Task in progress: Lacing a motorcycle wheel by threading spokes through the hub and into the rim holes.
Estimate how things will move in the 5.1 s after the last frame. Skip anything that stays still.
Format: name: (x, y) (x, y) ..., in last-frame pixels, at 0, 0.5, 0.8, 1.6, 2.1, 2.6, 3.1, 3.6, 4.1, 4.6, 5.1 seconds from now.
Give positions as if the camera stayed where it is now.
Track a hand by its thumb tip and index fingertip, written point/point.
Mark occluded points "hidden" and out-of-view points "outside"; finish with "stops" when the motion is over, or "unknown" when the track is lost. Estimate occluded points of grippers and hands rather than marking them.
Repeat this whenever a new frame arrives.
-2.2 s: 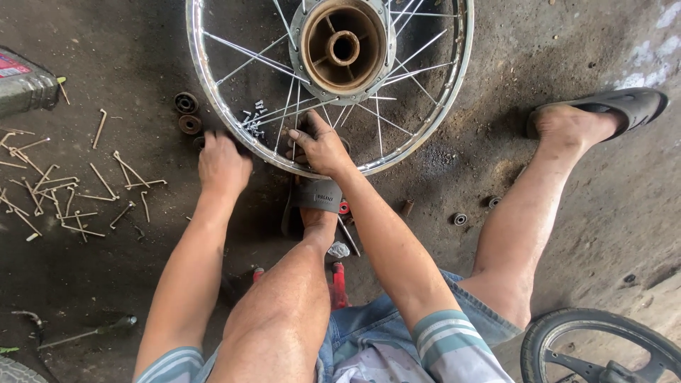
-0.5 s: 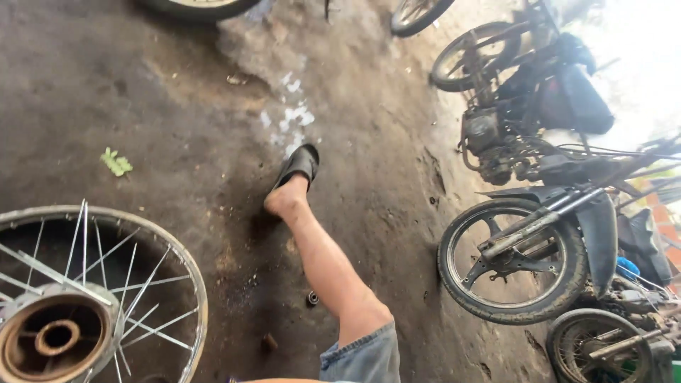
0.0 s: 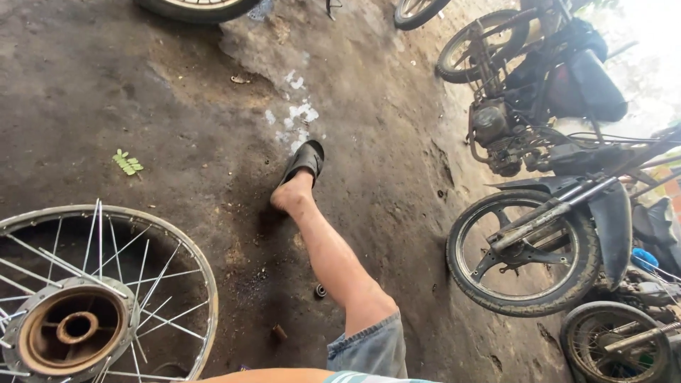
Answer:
chrome spoked motorcycle wheel with hub: (75, 327) (68, 336) (63, 351) (76, 337) (74, 338) (76, 341) (76, 337) (75, 339) (65, 340) stops
right hand: (313, 150)/(288, 171) (313, 153)/(287, 175) outside outside outside outside outside outside outside/(147, 372) (143, 359)/(142, 350) outside

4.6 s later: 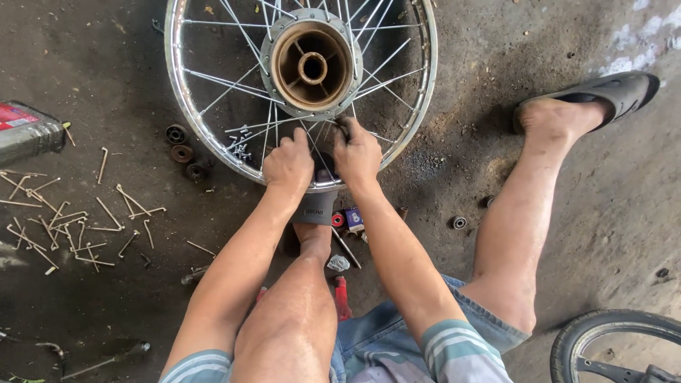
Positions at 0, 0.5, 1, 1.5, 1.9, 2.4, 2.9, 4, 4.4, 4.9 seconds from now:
chrome spoked motorcycle wheel with hub: (310, 66) (312, 66) (313, 67) (313, 68) (315, 65) (315, 65) (313, 67) (364, 77) (361, 78) (359, 80)
small silver spoke nipple: hidden hidden hidden hidden hidden hidden hidden hidden (238, 168) (254, 179)
left hand: (303, 149)/(299, 143) (324, 158)/(325, 164) (314, 151)/(319, 159) (315, 149)/(318, 161) (319, 148)/(321, 159) (317, 148)/(319, 155) (317, 148)/(321, 146) (236, 164)/(235, 160) (247, 167)/(238, 166) (255, 180)/(246, 172)
right hand: (334, 130)/(338, 123) (330, 175)/(329, 171) (345, 145)/(348, 139) (442, 68)/(449, 58) (438, 49)/(439, 39) (384, 81)/(383, 76) (323, 158)/(336, 149) (320, 156)/(326, 155) (312, 149)/(314, 153) (313, 147)/(315, 153)

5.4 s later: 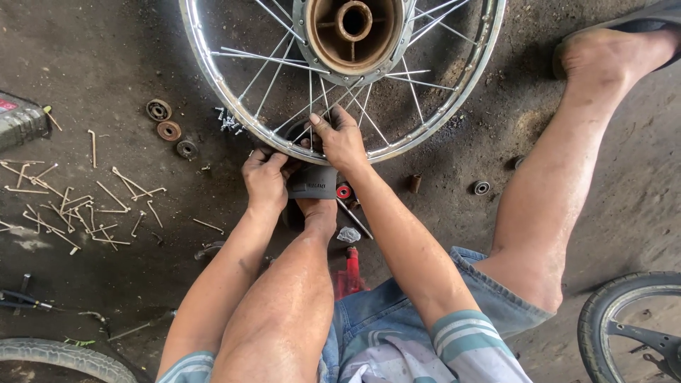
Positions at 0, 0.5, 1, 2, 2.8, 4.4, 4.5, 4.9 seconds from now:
chrome spoked motorcycle wheel with hub: (352, 22) (350, 23) (350, 24) (350, 22) (351, 24) (339, 25) (329, 33) (342, 31)
right hand: (305, 115)/(309, 120) (302, 115)/(307, 120) (302, 115)/(306, 121) (302, 113)/(308, 121) (302, 113)/(308, 120) (319, 140)/(321, 127) (319, 146)/(315, 130) (321, 136)/(317, 120)

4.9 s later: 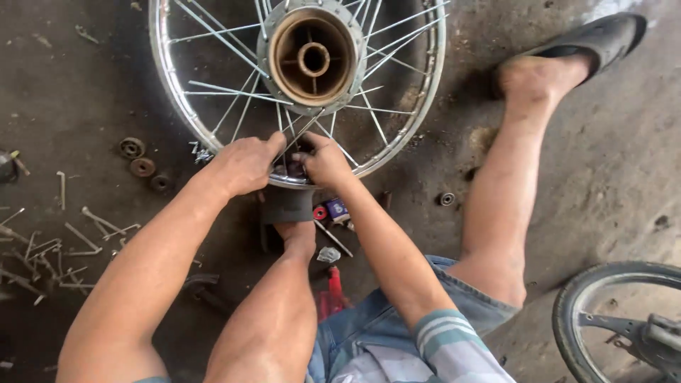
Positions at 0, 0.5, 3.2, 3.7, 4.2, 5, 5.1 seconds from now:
chrome spoked motorcycle wheel with hub: (311, 57) (302, 46) (324, 36) (324, 38) (317, 39) (321, 44) (323, 43)
right hand: (296, 154)/(292, 139) (275, 140)/(284, 135) (300, 133)/(300, 128) (300, 135)/(299, 130) (292, 133)/(301, 140) (282, 136)/(289, 135) (279, 136)/(287, 138)

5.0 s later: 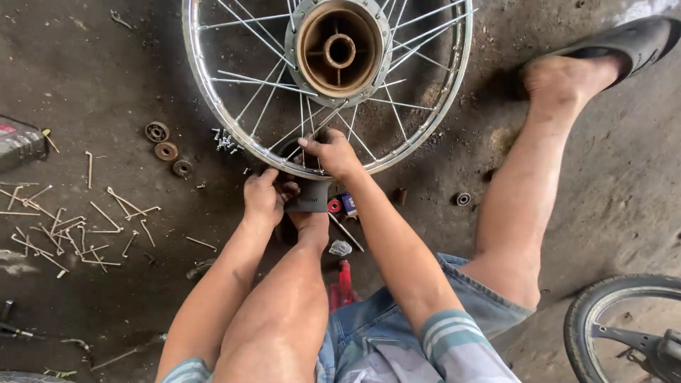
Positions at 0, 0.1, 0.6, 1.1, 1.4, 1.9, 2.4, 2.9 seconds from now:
chrome spoked motorcycle wheel with hub: (337, 50) (339, 49) (339, 50) (347, 57) (360, 65) stops
left hand: (281, 167)/(280, 166) (283, 167)/(281, 166) (290, 161)/(284, 174) (265, 146)/(257, 147) (228, 164)/(227, 161) (269, 177)/(265, 176) (284, 170)/(286, 169) (287, 161)/(285, 157)
right hand: (295, 142)/(302, 140) (293, 142)/(299, 143) (320, 143)/(319, 138) (296, 138)/(293, 137) (296, 131)/(295, 127) stops

